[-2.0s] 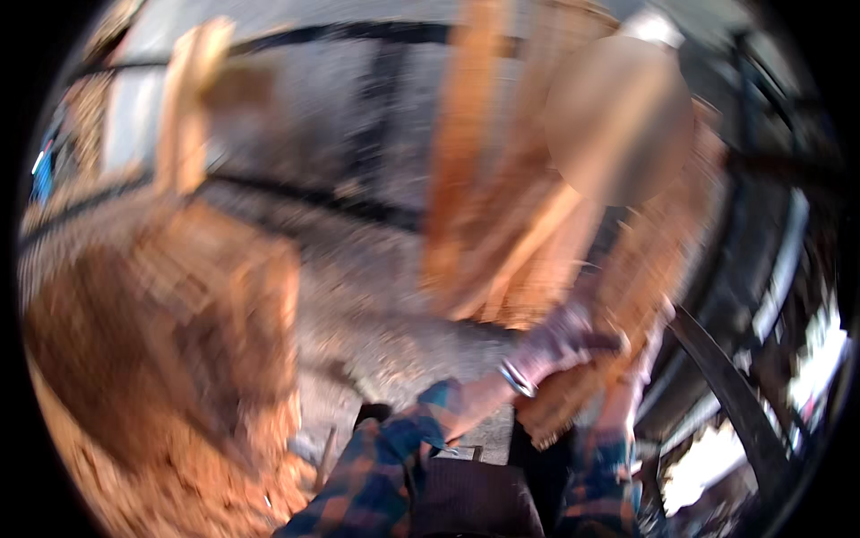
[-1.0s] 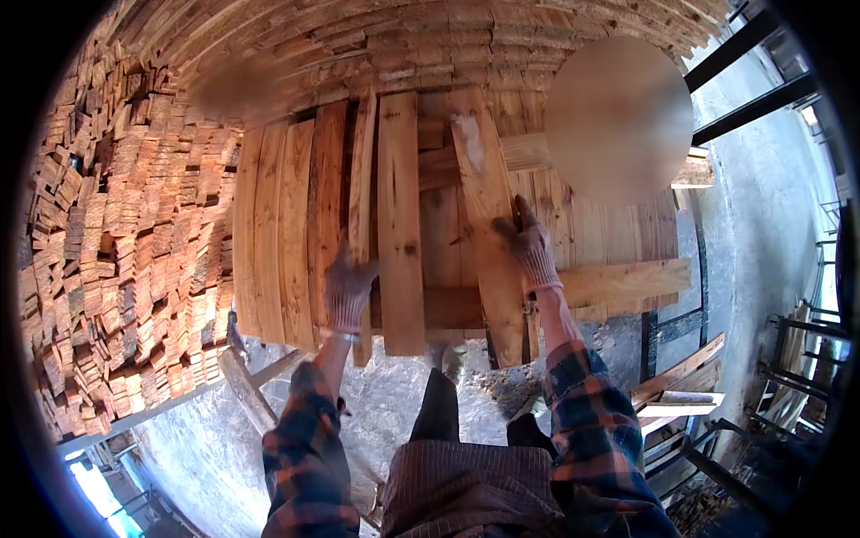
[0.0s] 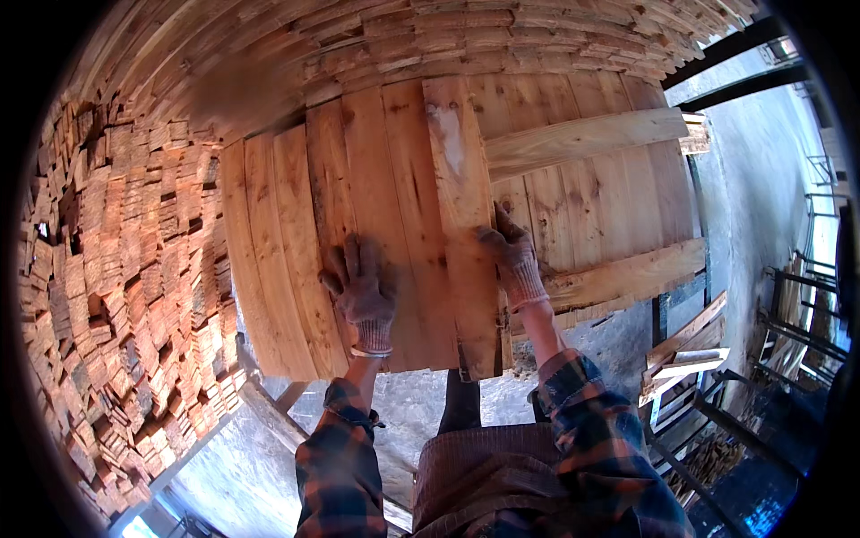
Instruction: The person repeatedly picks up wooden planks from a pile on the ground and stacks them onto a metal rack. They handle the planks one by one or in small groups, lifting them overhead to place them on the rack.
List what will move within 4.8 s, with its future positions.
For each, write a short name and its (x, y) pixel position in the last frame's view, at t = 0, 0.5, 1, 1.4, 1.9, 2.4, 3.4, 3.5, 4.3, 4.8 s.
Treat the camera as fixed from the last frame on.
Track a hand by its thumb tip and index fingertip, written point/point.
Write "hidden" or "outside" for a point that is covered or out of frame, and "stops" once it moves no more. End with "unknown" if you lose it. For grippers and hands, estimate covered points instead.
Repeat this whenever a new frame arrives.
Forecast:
wooden plank with white patch: (466, 222) (471, 232) (492, 234) (523, 226) (560, 208) stops
bunch of knotty wooden planks: (383, 226) (401, 224) stops
bundle of wide wooden planks: (695, 134) (695, 134) (695, 134) (695, 134) (695, 134) (695, 134) (708, 217) (712, 224) (615, 182) (600, 195)
left hand: (392, 269)/(365, 241) (282, 375)/(287, 362) (319, 346)/(299, 347) (340, 349)/(313, 339) (381, 276)/(366, 244) (681, 122)/(658, 91) (709, 215)/(703, 219) (709, 227)/(702, 230) (598, 232)/(586, 224) (542, 245)/(521, 247)
right hand: (489, 226)/(483, 209) (466, 250)/(498, 189) (494, 258)/(502, 207) (501, 226)/(512, 191) (665, 233)/(679, 203) (682, 187)/(674, 185) (702, 237)/(687, 235) (707, 245)/(692, 242) (642, 217)/(637, 200) (655, 214)/(650, 187)

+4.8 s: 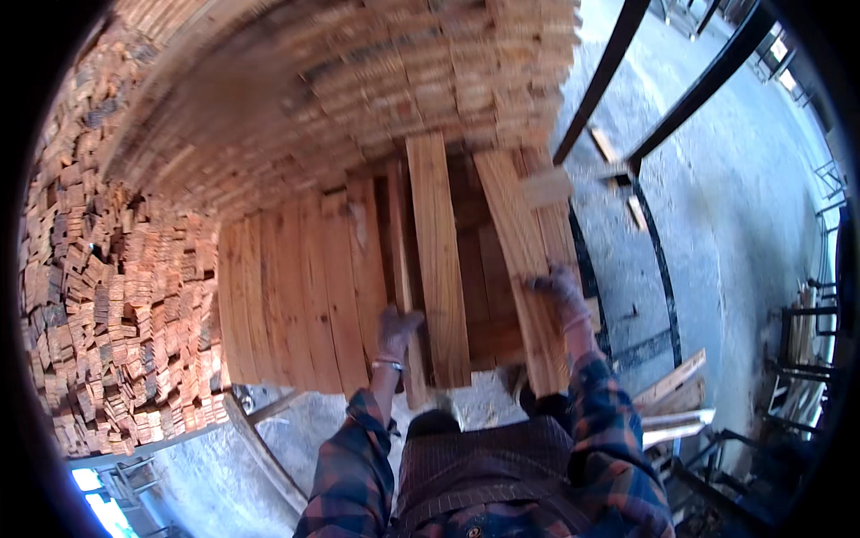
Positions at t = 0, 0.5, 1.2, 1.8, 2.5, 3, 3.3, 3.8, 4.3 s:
bundle of wide wooden planks: (464, 269) (474, 270) (489, 269) (464, 283) (481, 274) (471, 281) (467, 280) (482, 278) (492, 270)
grained wooden plank: (521, 269) (527, 271) (572, 263) (512, 278) (531, 273) (513, 271) (504, 263) (507, 268) (504, 252)
left hand: (421, 313)/(409, 314) (467, 303)/(430, 271) (430, 334)/(398, 314) (388, 320)/(352, 303) (441, 176)/(433, 152) (392, 280)/(367, 256) (398, 280)/(374, 253) (392, 282)/(369, 254) (390, 281)/(367, 255)
right hand: (529, 280)/(541, 253) (533, 281)/(537, 257) (579, 273)/(572, 266) (523, 287)/(522, 278) (539, 282)/(544, 264) (517, 286)/(524, 266) (494, 291)/(532, 244) (552, 261)/(576, 224) (491, 276)/(522, 233)

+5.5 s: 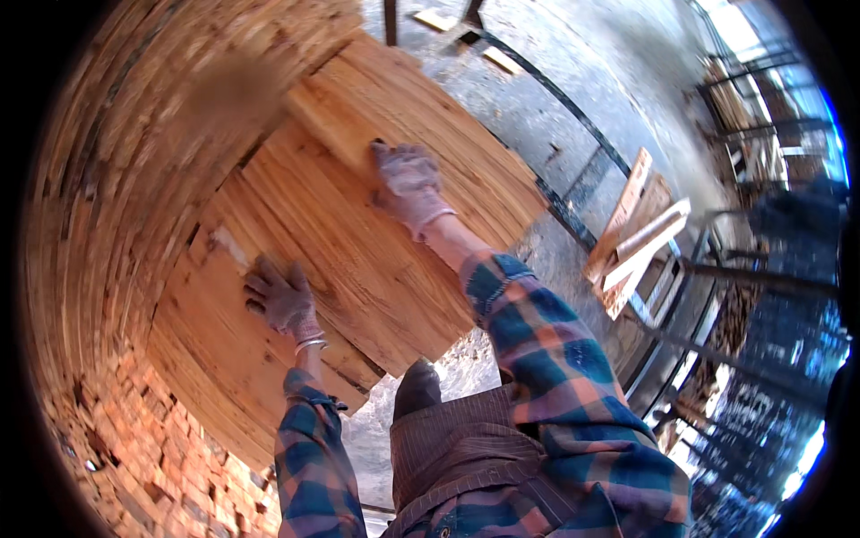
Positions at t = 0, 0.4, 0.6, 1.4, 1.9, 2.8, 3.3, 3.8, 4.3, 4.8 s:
bundle of wide wooden planks: (383, 215) (381, 191) stops
grained wooden plank: (376, 182) (503, 287) (482, 308) (390, 430) (381, 419) hidden hidden hidden (393, 186) (393, 186)
narrow wooden plank: (645, 250) (645, 250) (645, 250) (645, 250) (645, 250) (650, 248) (647, 267) (669, 242) (351, 413) (296, 394)
narrow wooden plank: (650, 233) (650, 233) (650, 233) (650, 233) (650, 233) (651, 229) (655, 257) (670, 236) (331, 433) (261, 388)
left hand: (295, 266)/(259, 260) (299, 270)/(264, 260) (290, 268)/(260, 260) (338, 454)/(345, 427) (310, 449)/(321, 427) (618, 259)/(610, 236) (643, 295)/(635, 292) (638, 360)/(624, 329) (354, 457)/(346, 435) (284, 430)/(261, 430)
right hand: (385, 184)/(388, 161) (498, 320)/(514, 272) (469, 329)/(489, 295) (390, 455)/(360, 439) (393, 430)/(360, 418) (639, 258)/(653, 267) (648, 268)/(651, 270) (671, 298)/(662, 281) (427, 443)/(376, 416) (296, 377)/(256, 367)

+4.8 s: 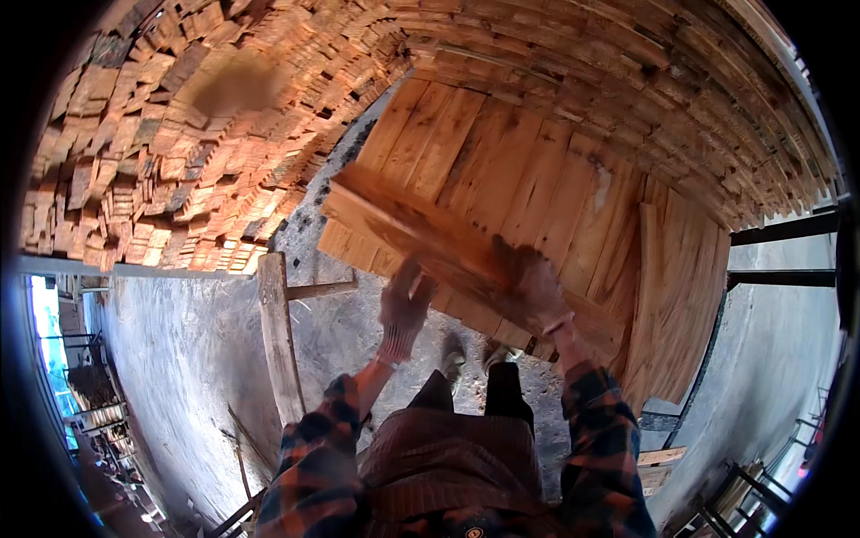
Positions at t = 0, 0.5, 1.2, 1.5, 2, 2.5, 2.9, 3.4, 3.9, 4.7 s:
grained wooden plank: (648, 296) (648, 296) (631, 297) (626, 307) (615, 341) (661, 370) hidden hidden hidden hidden
narrow wooden plank: (450, 276) (428, 295) (434, 295) (425, 276) stops
narrow wooden plank: (464, 242) (498, 140) (523, 138) stops
bundle of rough wooden planks: (656, 477) (656, 477) (656, 477) (656, 477) (656, 477) (656, 477) (656, 477) (644, 491) (707, 488) hidden
thin orange wooden plank: (658, 456) (658, 456) (658, 456) (658, 456) (658, 456) (658, 456) (650, 454) (642, 471) (682, 471) hidden
left hand: (434, 283)/(416, 254) (479, 253)/(464, 224) (475, 283)/(470, 232) (447, 305)/(468, 257) (447, 298)/(461, 253) (614, 434)/(627, 407) (630, 449)/(629, 437) (635, 450)/(632, 451) (657, 494)/(662, 458) (834, 328)/(824, 294)
right hand: (507, 283)/(500, 237) (513, 160)/(508, 139) (625, 307)/(649, 283) (619, 316)/(627, 286) (594, 322)/(596, 308) (635, 446)/(642, 443) (596, 496)/(589, 499) (616, 479)/(613, 470) (641, 497)/(636, 481) unknown

